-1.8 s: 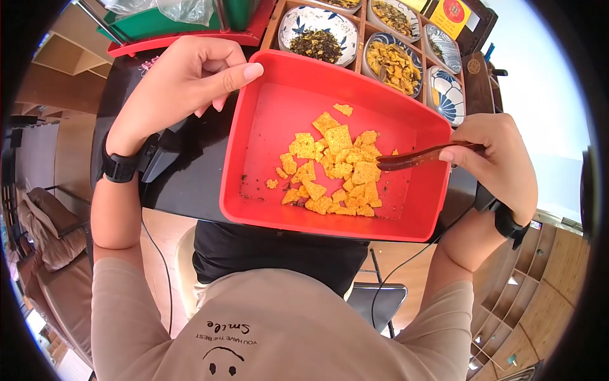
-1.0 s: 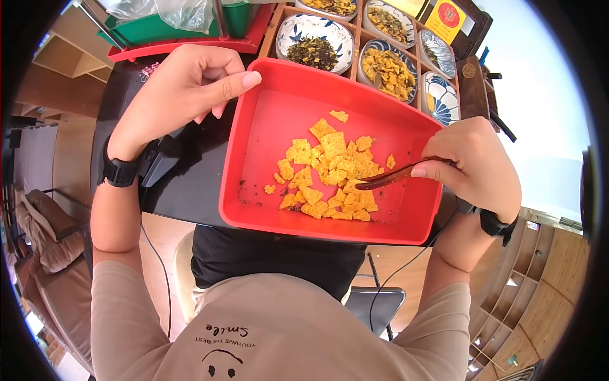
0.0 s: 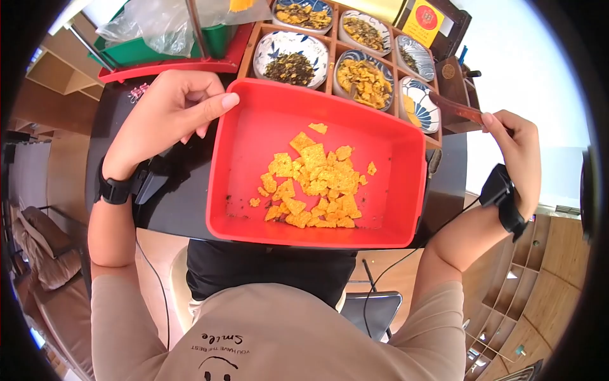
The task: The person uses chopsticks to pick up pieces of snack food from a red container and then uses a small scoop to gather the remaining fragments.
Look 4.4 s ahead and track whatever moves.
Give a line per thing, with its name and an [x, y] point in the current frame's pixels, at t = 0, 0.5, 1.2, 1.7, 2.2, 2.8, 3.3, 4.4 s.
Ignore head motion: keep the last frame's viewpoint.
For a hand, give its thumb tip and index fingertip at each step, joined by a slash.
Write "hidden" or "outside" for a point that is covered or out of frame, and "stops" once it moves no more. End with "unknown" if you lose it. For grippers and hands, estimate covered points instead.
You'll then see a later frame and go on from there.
dark wooden tongs: [461, 110] [393, 164] [374, 175] [360, 194] [401, 182] [380, 182] [370, 198] [419, 150]
right hand: [483, 113]/[488, 130] [403, 163]/[416, 156] [384, 174]/[399, 162] [375, 195]/[396, 179] [410, 184]/[426, 171] [390, 181]/[407, 170] [385, 196]/[402, 179] [436, 144]/[444, 143]

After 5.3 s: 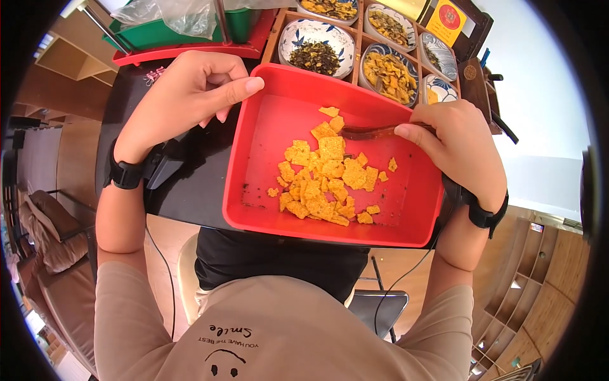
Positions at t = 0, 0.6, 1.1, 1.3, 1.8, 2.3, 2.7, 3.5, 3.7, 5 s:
dark wooden tongs: [385, 131] [381, 136] [366, 164] [364, 160] [394, 154] [485, 109] [461, 157] [385, 164] [371, 165] [366, 178]
square yellow snack chip: [331, 149] [331, 149] [310, 170] [311, 167] [334, 157] [451, 89] [435, 102] hidden hidden hidden
right hand: [399, 127]/[421, 130] [395, 133]/[421, 138] [385, 164]/[405, 153] [385, 165]/[401, 151] [423, 154]/[433, 145] [507, 114]/[507, 127] [481, 156]/[484, 150] [400, 160]/[417, 154] [388, 165]/[405, 155] [386, 174]/[410, 166]

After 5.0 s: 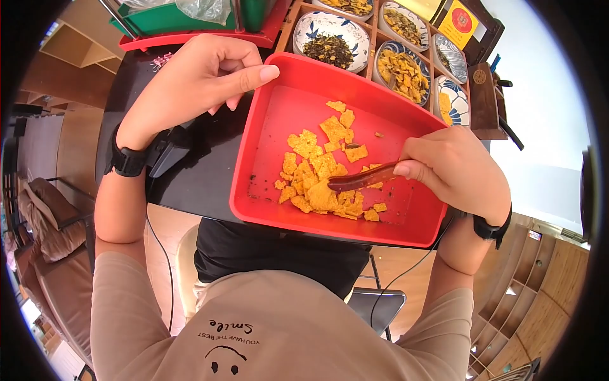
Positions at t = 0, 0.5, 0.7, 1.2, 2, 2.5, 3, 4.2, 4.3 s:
dark wooden tongs: [375, 175] [390, 197] [386, 200] [392, 196] [486, 114] [425, 158] [412, 176] [396, 112] [392, 114]
right hand: [396, 172]/[419, 165] [411, 194]/[431, 180] [402, 205]/[424, 186] [412, 203]/[433, 186] [504, 129]/[509, 136] [439, 163]/[447, 152] [426, 180]/[434, 166] [430, 130]/[428, 112] [427, 130]/[425, 112]

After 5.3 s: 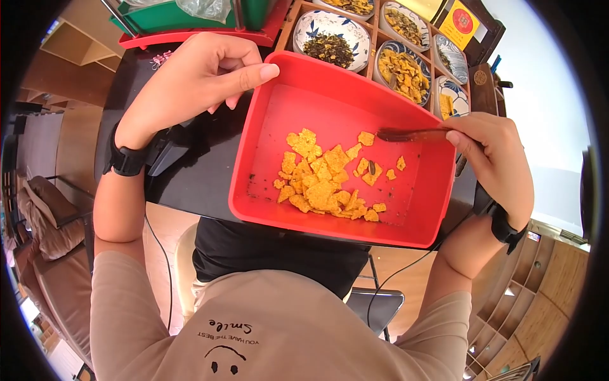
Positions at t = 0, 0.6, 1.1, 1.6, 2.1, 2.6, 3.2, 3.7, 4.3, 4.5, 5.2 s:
dark wooden tongs: [423, 135] [408, 139] [386, 146] [392, 165] [495, 111] [454, 145] [403, 160] [385, 149] [391, 176] [392, 180] [396, 188]
small yellow snack fragment: [365, 138] [356, 143] [346, 155] [340, 181] [465, 97] hidden hidden hidden hidden hidden hidden
right hand: [450, 135]/[448, 123] [440, 138]/[439, 126] [417, 146]/[417, 134] [429, 159]/[425, 146] [521, 121]/[518, 120] [487, 145]/[484, 137] [420, 153]/[433, 151] [410, 150]/[421, 138] [422, 178]/[418, 153] [416, 190]/[415, 159] [424, 191]/[428, 173]

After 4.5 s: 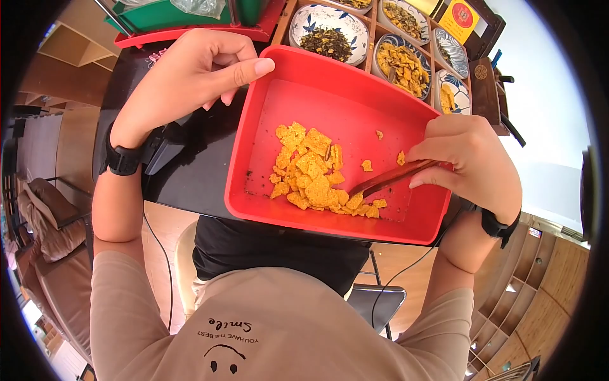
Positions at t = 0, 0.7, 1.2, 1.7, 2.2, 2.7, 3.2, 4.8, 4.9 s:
dark wooden tongs: [393, 176] [397, 184] [491, 111] [423, 175] [407, 160] [410, 168] [497, 110] [418, 166] [418, 164]
small yellow snack fragment: [366, 166] [366, 166] [366, 166] [366, 166] [366, 169] [369, 179] hidden hidden hidden
small yellow snack fragment: hidden [383, 202] [383, 202] [383, 202] [383, 202] [383, 202] [383, 202] [375, 172] [375, 171]
right hand: [417, 186]/[416, 155] [426, 187]/[429, 168] [504, 121]/[506, 119] [448, 182]/[451, 162] [428, 165]/[431, 147] [437, 176]/[440, 158] [511, 123]/[512, 121] [440, 175]/[439, 153] [439, 173]/[437, 151]

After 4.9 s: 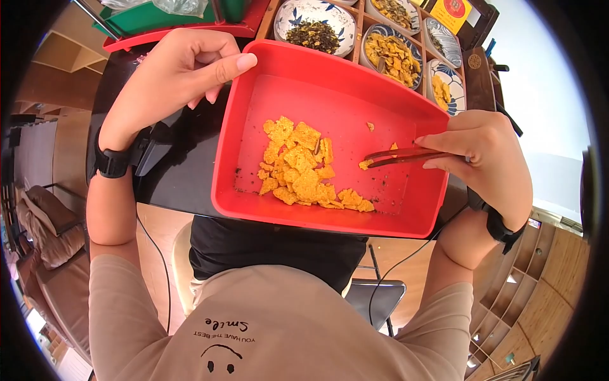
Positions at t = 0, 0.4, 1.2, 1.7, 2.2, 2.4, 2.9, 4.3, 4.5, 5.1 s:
dark wooden tongs: [409, 155] [409, 158] [433, 149] [491, 82] [379, 137] [372, 139] [393, 159] [385, 157] [380, 157] [361, 167]
small yellow snack fragment: [365, 164] [365, 170] [386, 151] hidden hidden hidden hidden hidden hidden hidden
right hand: [432, 164]/[429, 141] [432, 169]/[427, 144] [464, 160]/[464, 139] [504, 106]/[507, 97] [415, 149]/[416, 125] [407, 151]/[408, 126] [416, 163]/[426, 151] [409, 162]/[422, 150] [405, 163]/[419, 151] [395, 172]/[408, 155]

